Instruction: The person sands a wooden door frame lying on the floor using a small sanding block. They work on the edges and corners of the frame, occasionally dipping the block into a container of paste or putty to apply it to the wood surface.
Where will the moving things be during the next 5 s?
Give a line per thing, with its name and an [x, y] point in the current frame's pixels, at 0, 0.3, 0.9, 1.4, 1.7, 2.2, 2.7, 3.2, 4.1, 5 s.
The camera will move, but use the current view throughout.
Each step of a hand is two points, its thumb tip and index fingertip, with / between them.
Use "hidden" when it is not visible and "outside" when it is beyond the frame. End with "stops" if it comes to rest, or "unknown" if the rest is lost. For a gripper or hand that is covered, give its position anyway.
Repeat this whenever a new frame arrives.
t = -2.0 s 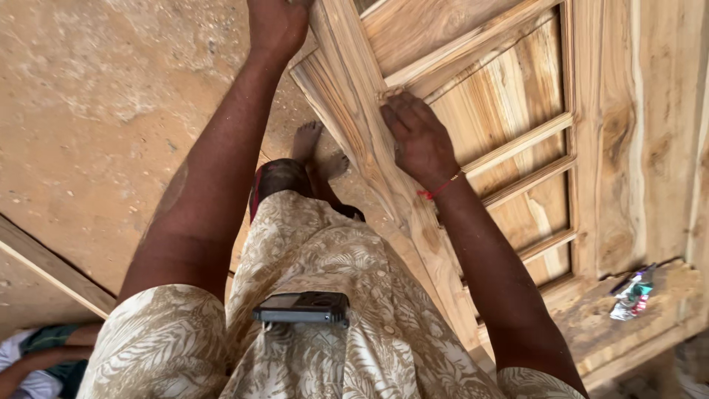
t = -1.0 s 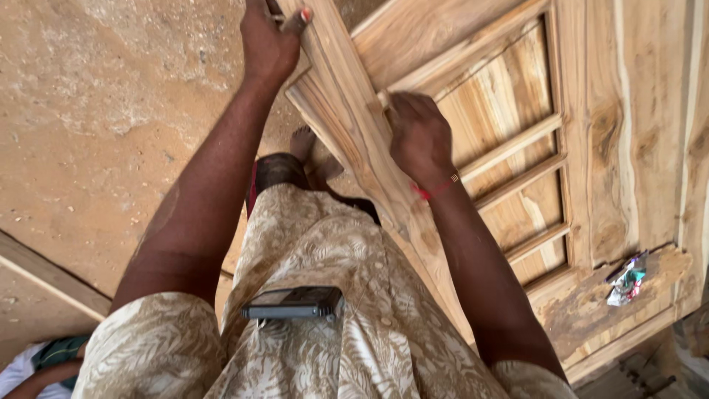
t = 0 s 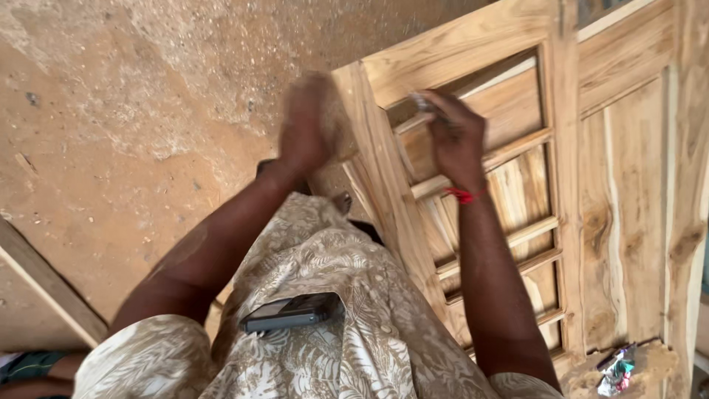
small metal putty scraper: [423, 103] [451, 142] [402, 143] [419, 149] [424, 156] [405, 132] [405, 145] [413, 179] [401, 131] [406, 160]
left hand: [338, 139]/[331, 108] [335, 137]/[345, 92] [334, 128]/[332, 113] [371, 120]/[377, 113] [369, 122]/[375, 113] [374, 126]/[379, 119] [374, 126]/[379, 121] [373, 122]/[379, 116] [374, 127]/[380, 121] [355, 118]/[360, 109]
right hand: [432, 121]/[423, 97] [457, 156]/[459, 137] [423, 163]/[415, 142] [431, 169]/[423, 151] [435, 174]/[425, 155] [408, 161]/[407, 135] [414, 160]/[404, 138] [434, 189]/[411, 170] [414, 161]/[399, 145] [427, 180]/[408, 163]

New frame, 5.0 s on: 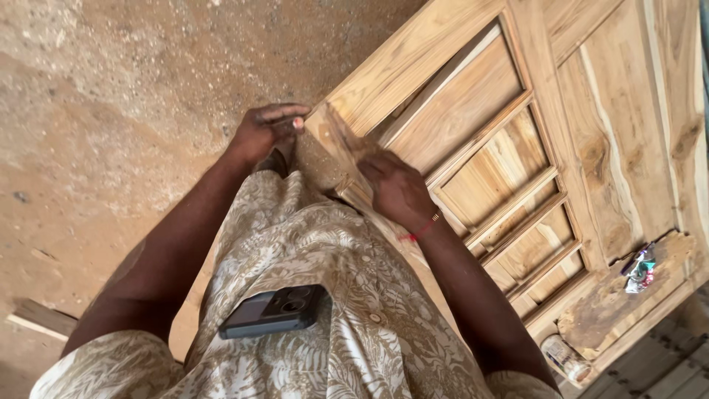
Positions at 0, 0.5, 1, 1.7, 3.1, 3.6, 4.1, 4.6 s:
small metal putty scraper: [363, 152] outside outside outside outside outside outside outside
left hand: [300, 121]/[303, 109] [283, 114]/[286, 104] [288, 113]/[291, 104] [287, 115]/[292, 108] [283, 117]/[286, 111] [287, 116]/[289, 109] stops
right hand: [390, 168]/[366, 155] outside outside outside outside outside outside outside

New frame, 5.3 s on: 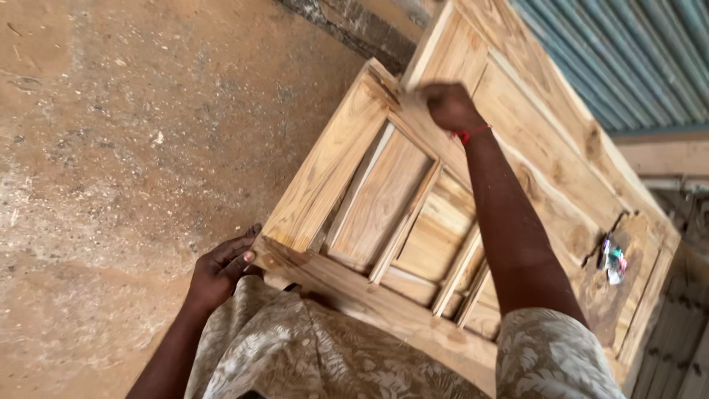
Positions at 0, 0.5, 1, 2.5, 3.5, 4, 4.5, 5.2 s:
small metal putty scraper: [412, 98] [407, 75] [426, 125] [489, 271] [329, 232] [328, 227] [332, 231] [367, 217]
left hand: [250, 253]/[255, 241] [251, 247]/[255, 236] [257, 240]/[258, 229] [468, 287]/[469, 282] [343, 250]/[343, 254] [342, 248]/[339, 257] [346, 251]/[341, 264] [376, 243]/[371, 237]
right hand: [429, 96]/[410, 88] [420, 78]/[399, 71] [435, 134]/[423, 122] [488, 293]/[492, 268] [373, 292]/[376, 258] [375, 284]/[374, 255] [375, 281]/[371, 256] [403, 257]/[394, 237]

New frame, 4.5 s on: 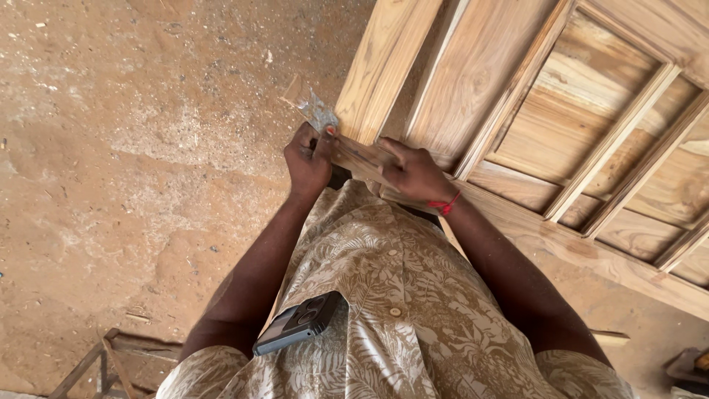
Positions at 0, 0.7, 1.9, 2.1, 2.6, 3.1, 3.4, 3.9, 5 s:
small metal putty scraper: [309, 104] [353, 82] [362, 124] [326, 100] [302, 110] [308, 109] [311, 109] [311, 108] [313, 102]
left hand: [330, 128]/[329, 144] [368, 116]/[365, 109] [363, 149]/[368, 148] [335, 138]/[346, 130] [316, 135]/[320, 138] [321, 136]/[324, 140] [325, 136]/[329, 139] [324, 134]/[329, 136] [324, 127]/[329, 126]
right hand: [383, 167]/[382, 138] [417, 136]/[406, 110] [388, 147]/[377, 109] [406, 149]/[392, 124] [374, 176]/[376, 146] [390, 168]/[381, 147] [388, 170]/[382, 149] [398, 168]/[389, 150] [372, 190]/[369, 163]

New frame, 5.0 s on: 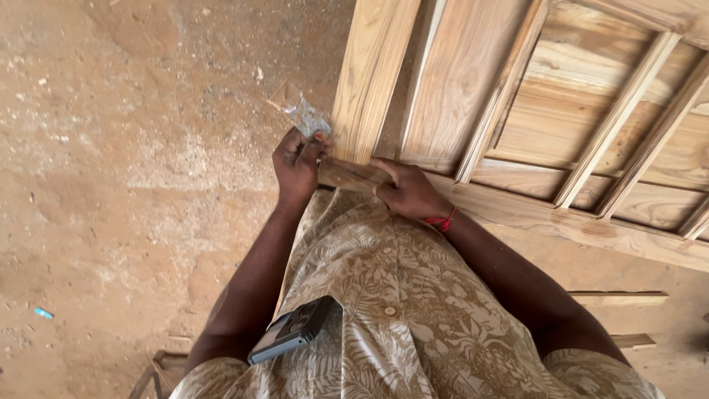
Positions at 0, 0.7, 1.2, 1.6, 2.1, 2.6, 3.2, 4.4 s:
small metal putty scraper: [301, 113] [293, 104] [295, 100] [295, 98] [295, 96] [299, 92] [302, 99] [403, 121]
left hand: [317, 135]/[321, 133] [314, 126]/[316, 134] [315, 127]/[313, 138] [315, 125]/[314, 134] [314, 121]/[308, 136] [315, 120]/[314, 129] [315, 122]/[317, 130] [400, 152]/[405, 152]
right hand: [377, 187]/[370, 160] [381, 17]/outside [388, 29]/outside [410, 17]/outside [387, 20]/outside [414, 12]/outside [404, 13]/outside [420, 159]/[422, 138]

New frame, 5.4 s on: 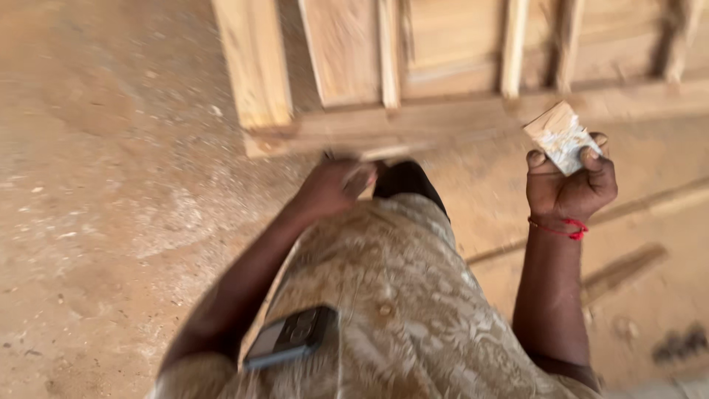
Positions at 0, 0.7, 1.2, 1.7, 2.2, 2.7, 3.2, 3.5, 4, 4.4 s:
small metal putty scraper: [563, 137] [541, 231] [543, 172] [652, 223] [601, 210] [617, 161] outside outside outside outside
wooden door frame with crossbars: [514, 39] [378, 29] outside [374, 49] outside [224, 42] [226, 43] [225, 34] stops
left hand: [369, 182]/[370, 176] [395, 159]/[401, 128] [348, 121]/[369, 80] [362, 71]/outside outside outside outside outside outside outside
right hand: [588, 154]/[593, 145] [542, 240]/[548, 228] [553, 181]/[557, 170] [651, 236]/[660, 234] [611, 218]/[615, 214] [629, 167]/[640, 158] outside outside outside outside

